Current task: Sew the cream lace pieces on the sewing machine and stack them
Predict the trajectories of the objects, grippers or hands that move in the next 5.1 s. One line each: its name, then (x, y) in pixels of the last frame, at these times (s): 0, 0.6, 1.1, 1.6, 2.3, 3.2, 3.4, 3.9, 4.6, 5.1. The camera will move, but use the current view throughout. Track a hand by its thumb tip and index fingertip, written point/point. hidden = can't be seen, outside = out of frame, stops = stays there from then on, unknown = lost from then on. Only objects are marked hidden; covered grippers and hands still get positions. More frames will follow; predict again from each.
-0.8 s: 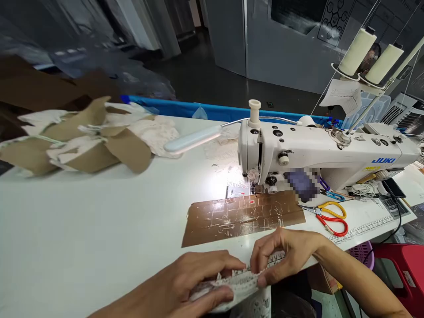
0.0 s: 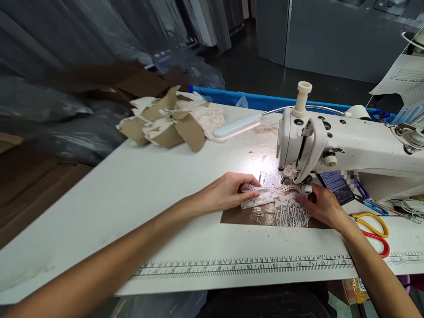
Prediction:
cream lace piece: (278, 205) (278, 210) (276, 209) (275, 210) (267, 210) stops
left hand: (260, 195)/(258, 194) (264, 179)/(259, 182) (278, 170)/(270, 174) (262, 187)/(268, 184) (259, 204)/(263, 187) (262, 204)/(262, 188) (261, 205)/(262, 190) (260, 203)/(261, 189) (257, 202)/(260, 187) (259, 193)/(261, 185)
right hand: (298, 197)/(300, 198) (303, 193)/(307, 199) (301, 192)/(302, 197) (283, 205)/(288, 202) (281, 209)/(276, 199) (283, 203)/(275, 193) (283, 204)/(274, 193) (286, 214)/(273, 208) stops

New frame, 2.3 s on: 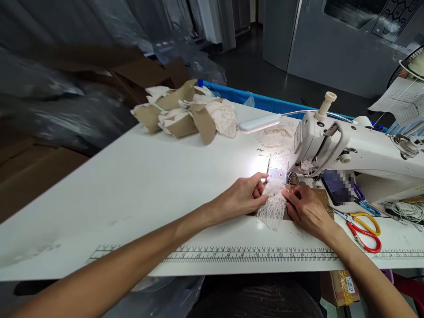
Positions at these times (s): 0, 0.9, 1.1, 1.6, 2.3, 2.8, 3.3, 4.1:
left hand: (269, 196)/(272, 182) (271, 197)/(269, 183) (270, 198)/(269, 185) (270, 196)/(269, 184) (267, 194)/(268, 182) (269, 187)/(270, 180) (276, 203)/(281, 187) (272, 181)/(268, 180)
right hand: (286, 204)/(281, 195) (288, 198)/(280, 190) (288, 199)/(280, 189) (291, 209)/(279, 203) stops

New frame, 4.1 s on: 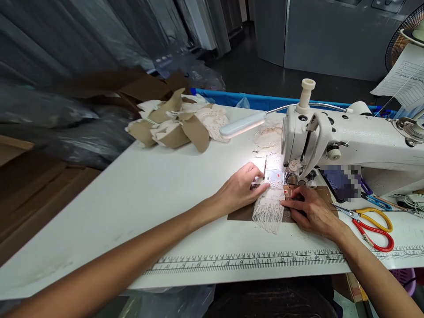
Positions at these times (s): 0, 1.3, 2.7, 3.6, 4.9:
cream lace piece: (270, 207) (275, 200) (276, 198) (277, 193) (276, 187)
left hand: (268, 183)/(264, 182) (282, 202)/(282, 188) (282, 198)/(283, 188) (282, 200)/(281, 191) (279, 196)/(275, 198)
right hand: (290, 209)/(279, 204) (290, 206)/(280, 199) (292, 204)/(281, 198) (290, 197)/(281, 188) (284, 207)/(284, 198)

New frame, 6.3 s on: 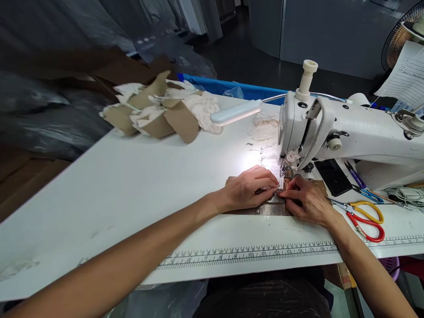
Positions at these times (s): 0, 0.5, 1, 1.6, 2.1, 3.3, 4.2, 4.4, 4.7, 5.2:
cream lace piece: (273, 177) (274, 176) (273, 177) (271, 172) (269, 173) (266, 176) (259, 172) (253, 181) (249, 184) (249, 186)
left hand: (277, 188)/(276, 192) (276, 191)/(274, 195) (276, 195)/(272, 197) (272, 196)/(273, 192) (271, 196)/(278, 185) (274, 190)/(279, 175) (256, 162)/(267, 165) (254, 167)/(247, 163) (250, 168)/(241, 170) (242, 169)/(241, 170)
right hand: (286, 200)/(276, 197) (289, 193)/(279, 182) (289, 195)/(277, 187) (288, 191)/(276, 180) (287, 192)/(278, 180) (294, 182)/(292, 180) (293, 181)/(292, 179) (294, 181)/(292, 179) (293, 183)/(291, 178) (293, 186)/(290, 181)

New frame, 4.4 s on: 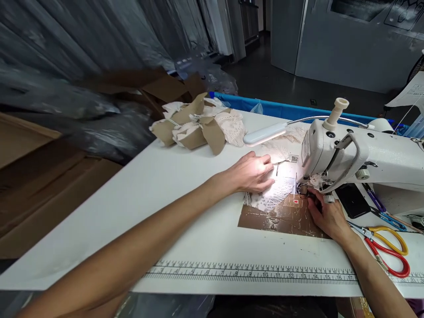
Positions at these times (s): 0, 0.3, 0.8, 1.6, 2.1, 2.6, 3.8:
cream lace piece: (270, 194) (267, 198) (267, 200) (273, 186) (279, 190) (279, 193) (270, 208)
red and yellow scissors: (384, 246) (384, 246) (384, 246) (384, 246) (384, 246) (383, 244) (326, 220)
left hand: (272, 181)/(266, 177) (269, 182)/(261, 184) (262, 183)/(261, 183) (262, 177)/(246, 185) (277, 179)/(284, 173) (284, 181)/(288, 185) (295, 196)/(294, 184)
right hand: (310, 198)/(307, 195) (309, 199)/(306, 194) (309, 203)/(306, 197) (309, 205)/(305, 202) (322, 215)/(311, 204) (390, 249)/(380, 233) (318, 215)/(321, 205)

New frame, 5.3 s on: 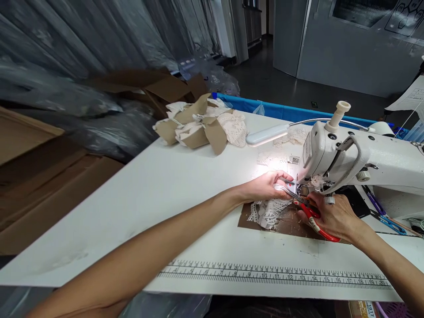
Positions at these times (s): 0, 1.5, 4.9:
cream lace piece: (269, 210) (286, 162) hidden
red and yellow scissors: (310, 215) (355, 255) (392, 279)
left hand: (292, 200)/(293, 183) (291, 175)/(289, 174) (207, 176)/(211, 167)
right hand: (303, 211)/(310, 205) (333, 262)/(332, 249) unknown

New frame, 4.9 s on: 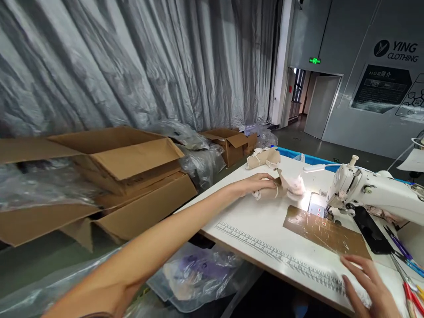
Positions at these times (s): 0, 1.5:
beige bra cup with lace: (290, 183) (261, 190)
left hand: (277, 184)/(274, 183) (257, 163)/(254, 156)

